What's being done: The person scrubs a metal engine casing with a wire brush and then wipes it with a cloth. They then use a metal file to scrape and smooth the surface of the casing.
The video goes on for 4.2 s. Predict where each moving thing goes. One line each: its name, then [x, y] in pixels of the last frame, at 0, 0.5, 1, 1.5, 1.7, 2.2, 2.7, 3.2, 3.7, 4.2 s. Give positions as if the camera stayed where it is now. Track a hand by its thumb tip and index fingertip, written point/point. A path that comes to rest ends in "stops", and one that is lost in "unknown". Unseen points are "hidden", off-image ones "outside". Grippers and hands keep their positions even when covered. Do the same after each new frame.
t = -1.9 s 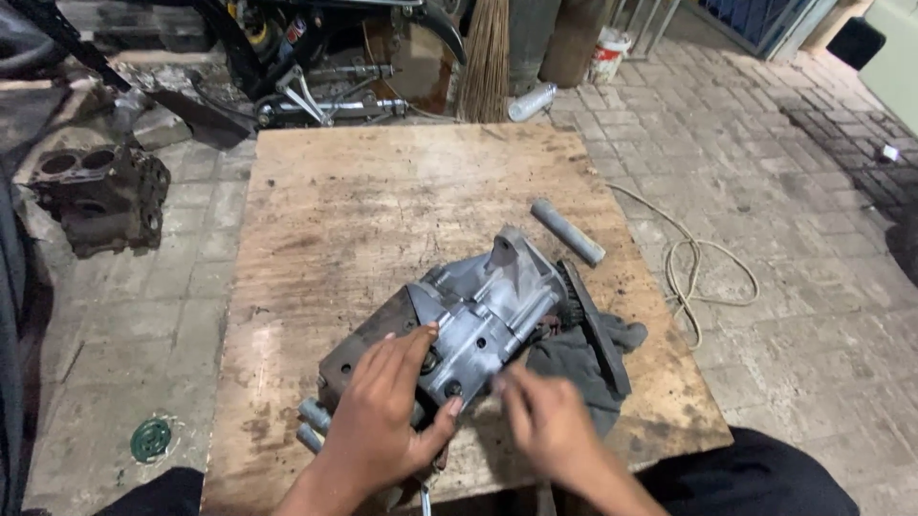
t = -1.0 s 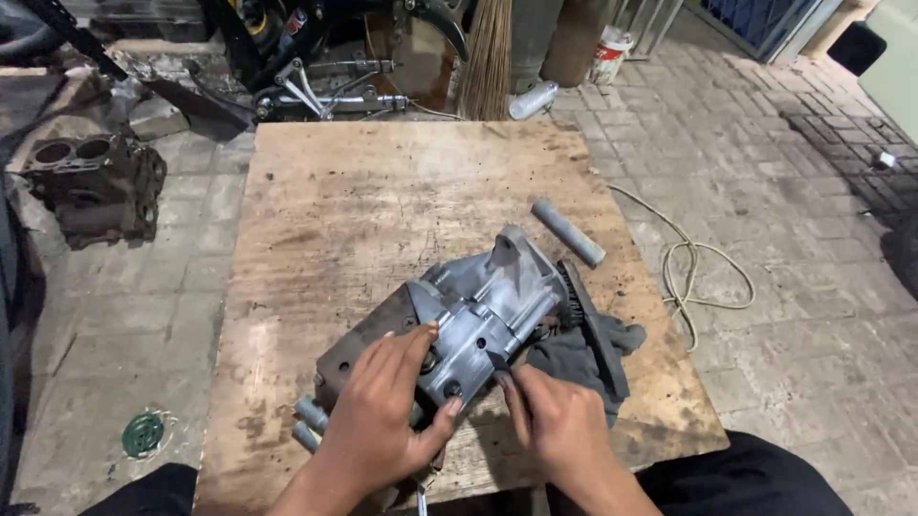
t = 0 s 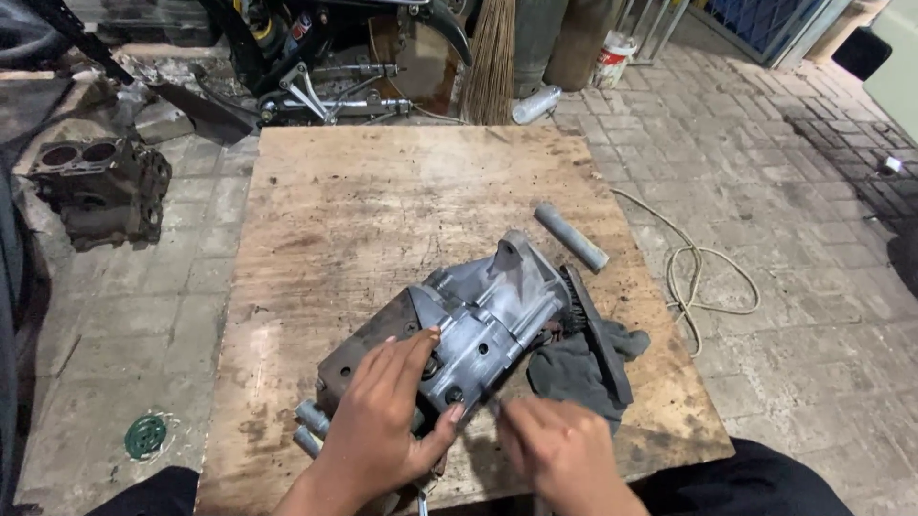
thin flat metal scraper blade: [493, 403] [475, 411] [475, 407] [476, 402] [476, 400] [504, 380] [506, 374] [514, 365] [509, 367] [497, 390]
right hand: [509, 413]/[507, 422] [489, 432]/[503, 443] [514, 401]/[513, 417] [506, 400]/[504, 412] [485, 414]/[501, 427] [512, 387]/[510, 397] [510, 392]/[520, 396] [516, 383]/[523, 386] [509, 387]/[527, 401] [494, 410]/[500, 403]

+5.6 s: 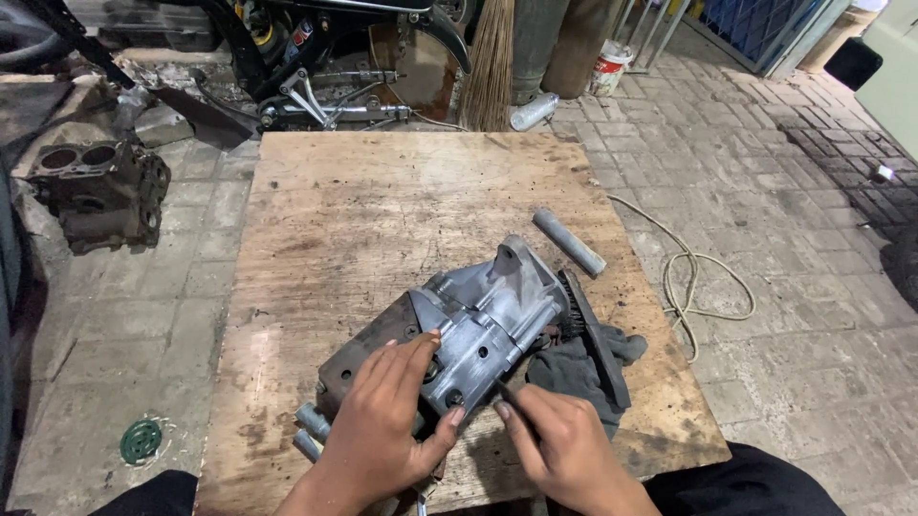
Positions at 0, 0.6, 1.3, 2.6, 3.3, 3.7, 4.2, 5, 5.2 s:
thin flat metal scraper blade: [505, 391] [497, 397] [491, 403] [488, 405] [503, 406] [512, 406] stops
dark grey cloth: [582, 373] [582, 373] [582, 373] [582, 373] [582, 373] [575, 361] [573, 357] [515, 359] [513, 380]
left hand: [459, 410]/[436, 342] [459, 410]/[436, 341] [459, 411]/[436, 340] [458, 412]/[434, 342] [458, 412]/[435, 338] [458, 412]/[435, 339] [458, 413]/[433, 339] [472, 438]/[438, 341] [461, 433]/[437, 342]
right hand: [502, 411]/[505, 424] [494, 411]/[503, 423] [489, 417]/[498, 420] [485, 416]/[492, 430] [533, 384]/[531, 396] [541, 384]/[550, 355] [561, 369]/[554, 346] [501, 346]/[490, 329] [467, 392]/[459, 375]

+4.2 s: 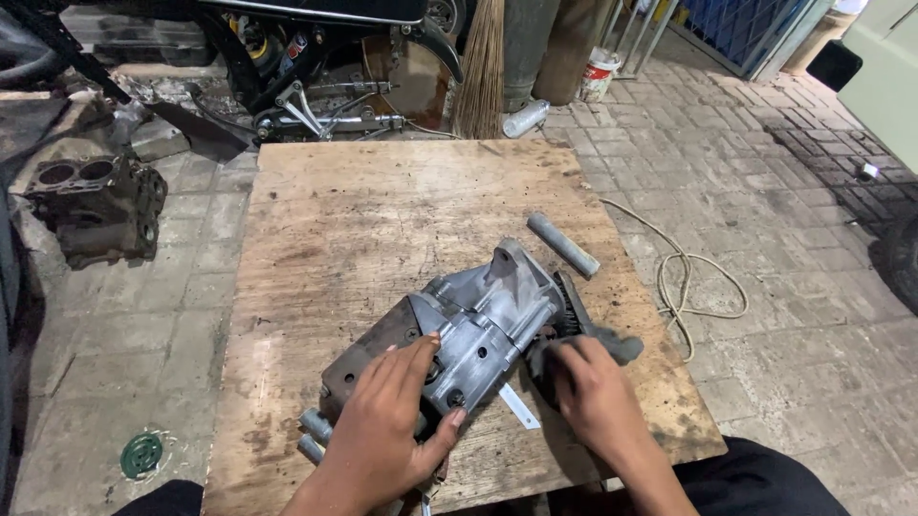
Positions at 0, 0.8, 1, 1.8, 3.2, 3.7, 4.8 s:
dark grey cloth: [571, 354] [515, 355] [513, 374] [521, 393] [509, 402] [559, 361] [572, 341]
left hand: [461, 412]/[435, 341] [475, 437]/[439, 342] [465, 433]/[439, 344] [449, 449]/[437, 343] stops
right hand: [560, 368]/[552, 346] [501, 346]/[489, 329] [469, 392]/[461, 375] [477, 436]/[477, 432] [502, 361]/[503, 356] [609, 314]/[580, 317] [522, 423]/[527, 384]

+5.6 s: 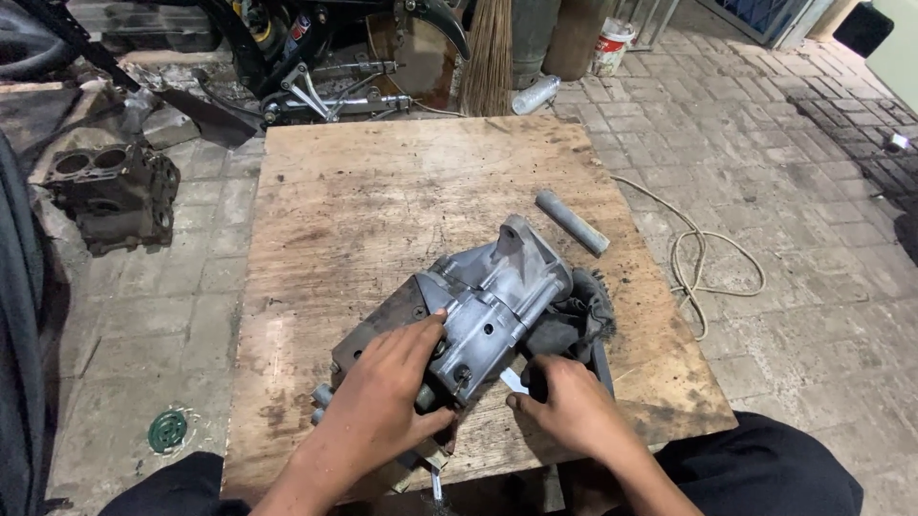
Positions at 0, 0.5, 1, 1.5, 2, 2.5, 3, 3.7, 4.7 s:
grey metal engine casing: [465, 318] [463, 317] [464, 318] [460, 318] [472, 340] [462, 305] stops
thin flat metal scraper blade: [514, 381] [512, 385] [498, 396] [496, 416] [522, 356] [470, 338] hidden hidden hidden
left hand: [454, 420]/[443, 321] [456, 421]/[443, 321] [453, 420]/[444, 321] [454, 418]/[441, 318] [454, 426]/[451, 354] [457, 386]/[450, 335] [442, 382]/[445, 330] stops
right hand: [515, 400]/[531, 365] [514, 400]/[524, 378] [511, 411]/[518, 366] [521, 431]/[516, 420] [549, 398]/[553, 379] [481, 356]/[503, 360] [503, 356]/[499, 366] [503, 375]/[494, 370] [509, 343]/[510, 347]

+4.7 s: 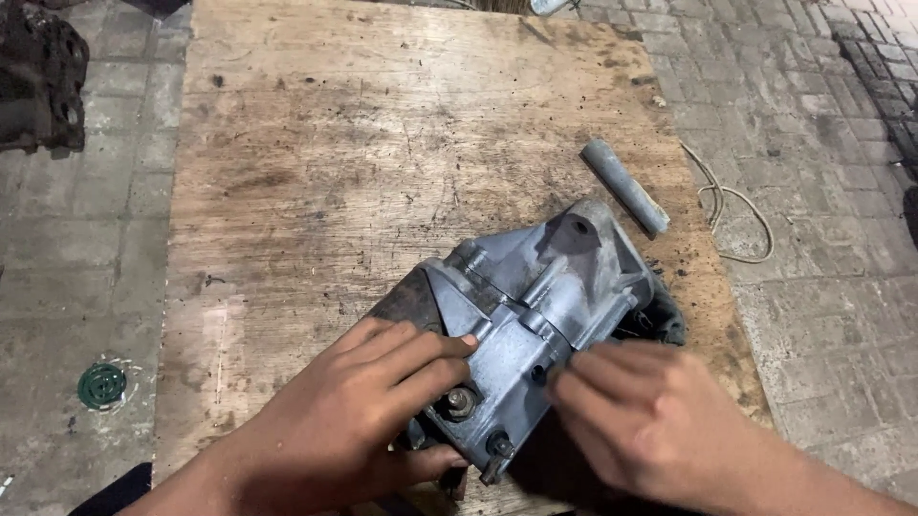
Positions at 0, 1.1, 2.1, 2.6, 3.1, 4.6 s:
left hand: [467, 460]/[468, 381] [468, 459]/[470, 378] [462, 429]/[464, 391] stops
right hand: [557, 395]/[559, 401] [534, 441]/[542, 439] [549, 410]/[556, 408] [543, 437]/[552, 457] [575, 391]/[583, 425] [583, 413]/[548, 420]

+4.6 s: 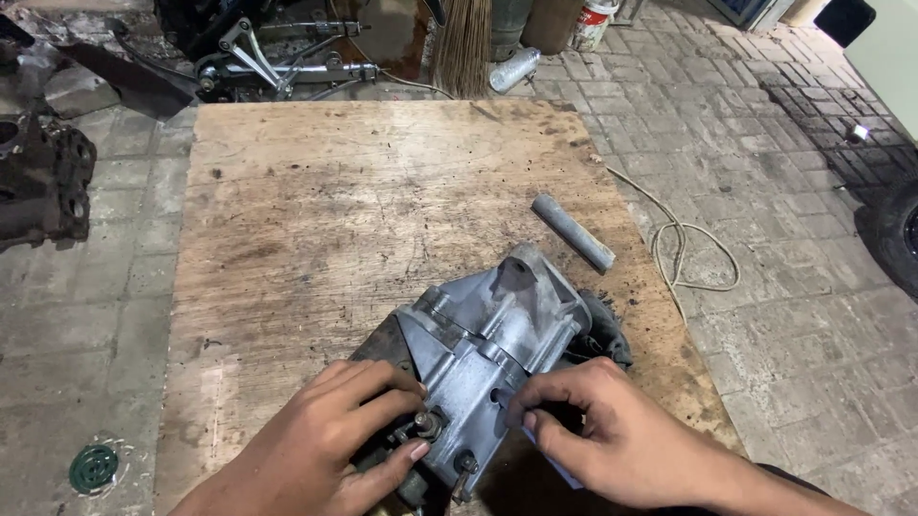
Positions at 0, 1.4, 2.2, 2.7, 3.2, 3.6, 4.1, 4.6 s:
thin flat metal scraper blade: [534, 434] [536, 404] [523, 403] [513, 401] [521, 402] [524, 409] [533, 416] [548, 416]
right hand: [529, 418]/[503, 429] [539, 388]/[528, 387] [536, 412]/[528, 402] [538, 411]/[519, 412] [531, 400]/[523, 397] [530, 405]/[523, 400] [536, 413]/[531, 400] [559, 422]/[553, 417]

